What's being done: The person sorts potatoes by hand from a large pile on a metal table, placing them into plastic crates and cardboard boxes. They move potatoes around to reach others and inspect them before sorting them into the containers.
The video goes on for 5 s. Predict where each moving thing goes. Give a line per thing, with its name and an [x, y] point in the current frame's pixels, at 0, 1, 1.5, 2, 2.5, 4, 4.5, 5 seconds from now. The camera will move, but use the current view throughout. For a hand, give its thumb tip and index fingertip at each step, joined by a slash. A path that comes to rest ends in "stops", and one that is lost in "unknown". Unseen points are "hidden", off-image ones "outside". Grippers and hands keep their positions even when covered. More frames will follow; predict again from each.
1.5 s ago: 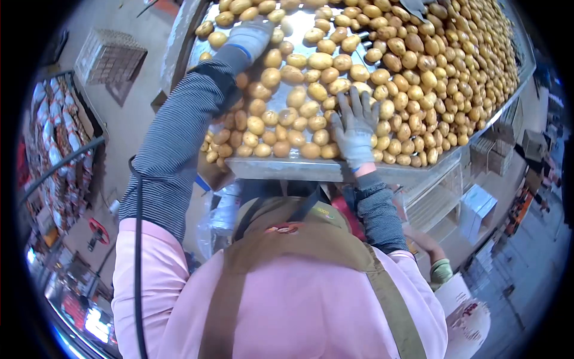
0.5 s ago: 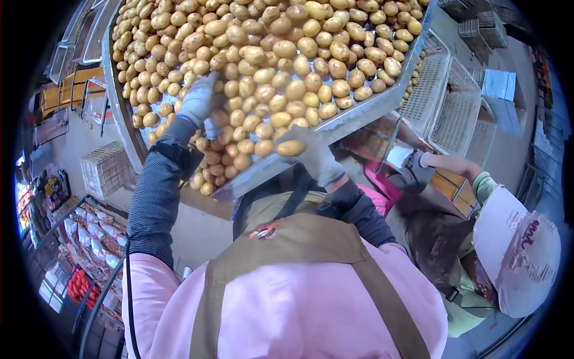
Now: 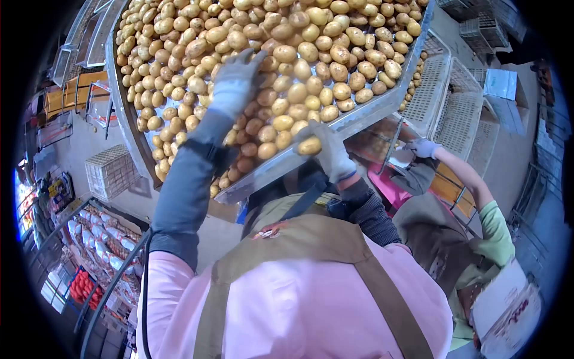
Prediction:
oblong yellow potato: [309, 145] hidden hidden hidden hidden [201, 140] [219, 126] [409, 182]
oval brownish potato: hidden hidden hidden hidden hidden [207, 122] [230, 102] [428, 171]
pair of blemished brown potatoes: hidden hidden hidden hidden hidden hidden [151, 29] [324, 152]
left hand: [262, 72]/[262, 53] [296, 174]/[295, 164] [215, 143]/[218, 130] [189, 159]/[189, 148] [184, 105]/[180, 90] [140, 34]/[137, 25] [157, 41]/[147, 30] [323, 140]/[339, 120]
right hand: [309, 134]/[303, 136] [290, 31]/[287, 17] [190, 61]/[194, 51] [191, 61]/[193, 55] [232, 90]/[230, 80] [192, 139]/[205, 114] [215, 103]/[212, 99] [418, 160]/[415, 155]

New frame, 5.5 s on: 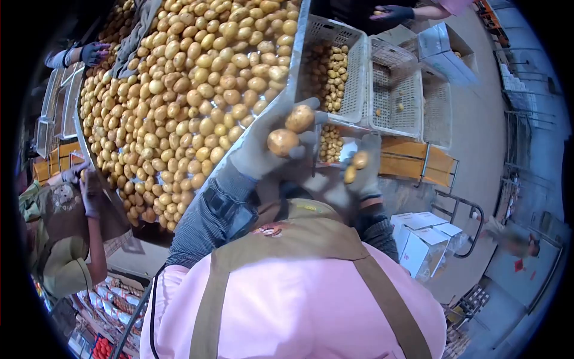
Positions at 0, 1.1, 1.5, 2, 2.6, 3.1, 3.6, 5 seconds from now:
oblong yellow potato: [350, 174] [352, 165] [348, 164] [511, 79] hidden hidden hidden hidden
oval brownish potato: [360, 160] [352, 143] [357, 147] [402, 134] [435, 126] hidden hidden hidden
pair of blemished brown potatoes: [291, 131] [324, 135] [332, 129] [312, 147] hidden hidden hidden hidden
bunch of loose yellow potatoes: hidden hidden hidden hidden hidden [165, 206] [158, 213] [162, 223]
left hand: [287, 108]/[312, 99] [323, 119]/[332, 118] [341, 135]/[341, 121] [316, 143]/[316, 139] [287, 164]/[286, 150] [188, 230]/[188, 222] [158, 223]/[154, 223] [165, 232]/[161, 230]
right hand: [376, 149]/[357, 150] [352, 149]/[346, 134] [345, 162]/[350, 141] [499, 85]/[494, 80] [427, 128]/[426, 126] [197, 189]/[189, 180] [167, 209]/[152, 202] [176, 217]/[166, 210]

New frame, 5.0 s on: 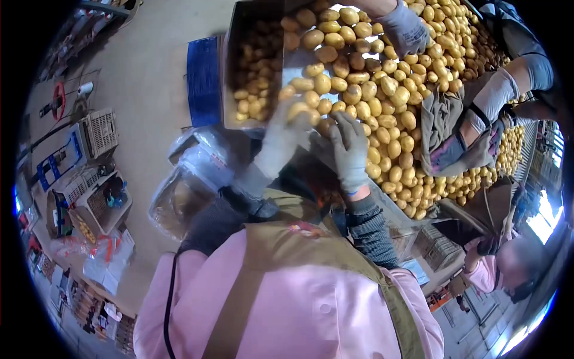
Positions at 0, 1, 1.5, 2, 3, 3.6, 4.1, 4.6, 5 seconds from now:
small yellow potato: hidden hidden hidden hidden hidden hidden hidden [322, 111] [344, 167]
bunch of loose yellow potatoes: [309, 99] [302, 82] [305, 72] [314, 89] [333, 88] [332, 78] [344, 87] [356, 101] [356, 101]
left hand: [306, 115]/[301, 99] [278, 62]/[276, 57] [291, 73]/[281, 62] [287, 73]/[279, 59] [303, 76]/[285, 58] [300, 71]/[284, 54] [317, 76]/[306, 56] [336, 114]/[335, 112] [345, 152]/[356, 137]
right hand: [325, 132]/[333, 114] [328, 76]/[338, 63] [318, 115]/[325, 91] [345, 100]/[355, 81] [331, 133]/[334, 115] [391, 46]/[393, 42] [395, 65]/[397, 68] [375, 136]/[376, 133] [361, 157]/[371, 145]

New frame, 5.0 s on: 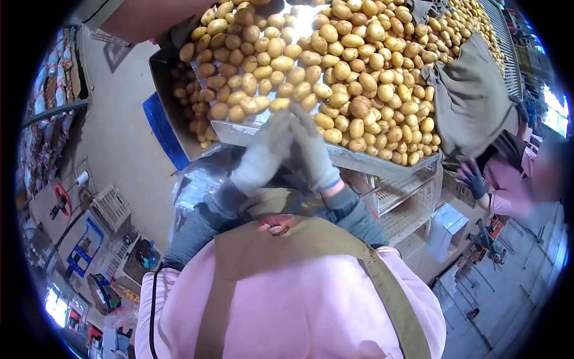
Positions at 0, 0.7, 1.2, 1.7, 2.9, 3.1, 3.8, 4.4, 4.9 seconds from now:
small yellow potato: [282, 148] [347, 199] [360, 201] [371, 204] hidden hidden hidden hidden hidden
round tan potato: hidden hidden [306, 120] [294, 111] hidden hidden hidden hidden hidden
bunch of loose yellow potatoes: [260, 85] [260, 85] [260, 85] [260, 85] [227, 81] [217, 86] [229, 91] [220, 91] [224, 89]
left hand: [275, 134]/[278, 115] [291, 114]/[293, 109] [309, 123]/[316, 121] [284, 138]/[285, 123] [208, 92]/[195, 85] [203, 93]/[186, 81] [199, 94]/[192, 84] [198, 74]/[188, 70] [192, 83]/[191, 77]
right hand: [291, 131]/[295, 115] [353, 186]/[345, 185] [406, 185]/[401, 180] [368, 204]/[368, 193] [220, 130]/[216, 113] [230, 73]/[234, 66] [225, 53]/[229, 42] [234, 105]/[224, 84] [235, 110]/[238, 79]

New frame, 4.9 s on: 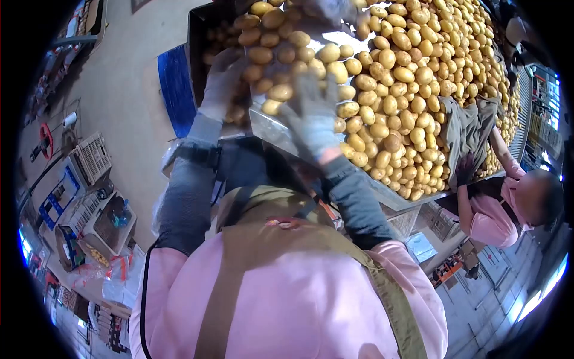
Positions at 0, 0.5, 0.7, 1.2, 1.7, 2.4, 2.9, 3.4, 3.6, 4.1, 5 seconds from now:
white cardboard box with plastic liner: [167, 197] [167, 197] [167, 197] [167, 197] [169, 220] [166, 216] [153, 218] [144, 217] [147, 208] [162, 192] [195, 158]
bunch of loose yellow potatoes: [269, 76] [266, 72] [250, 67] [240, 81] [225, 93] [225, 93] [225, 93] hidden hidden hidden hidden
left hand: [242, 60]/[240, 51] [237, 57]/[235, 38] [232, 44]/[233, 33] [218, 62]/[216, 51] [177, 196]/[164, 199] [199, 187]/[203, 191] [157, 218]/[165, 219] [139, 210]/[149, 207] [142, 204]/[149, 200] [152, 192]/[165, 193] [175, 157]/[189, 162]
right hand: [282, 107]/[297, 76] [280, 107]/[295, 72] [267, 72]/[275, 38] [266, 101]/[274, 63] [259, 105]/[258, 72] [257, 84]/[244, 61] [254, 81]/[252, 56] stops

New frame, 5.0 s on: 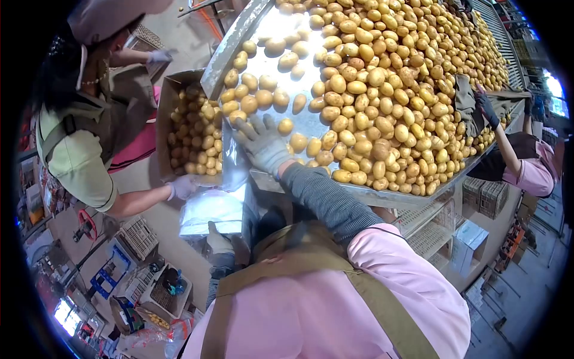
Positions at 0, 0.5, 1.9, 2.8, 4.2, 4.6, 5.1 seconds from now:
white cardboard box with plastic liner: [217, 217] [221, 215] [236, 221] [228, 174] [206, 132] stops
left hand: [208, 221]/[221, 223] [218, 225]/[224, 223] [237, 239]/[240, 236] [210, 192]/[196, 191] [230, 102]/[223, 96] [229, 105]/[219, 98] [232, 115]/[218, 109]
right hand: [246, 149]/[236, 133] [245, 150]/[235, 134] [247, 150]/[235, 134] [246, 148]/[235, 133] [295, 73]/[298, 58] [308, 148]/[304, 136] [301, 90]/[295, 84]

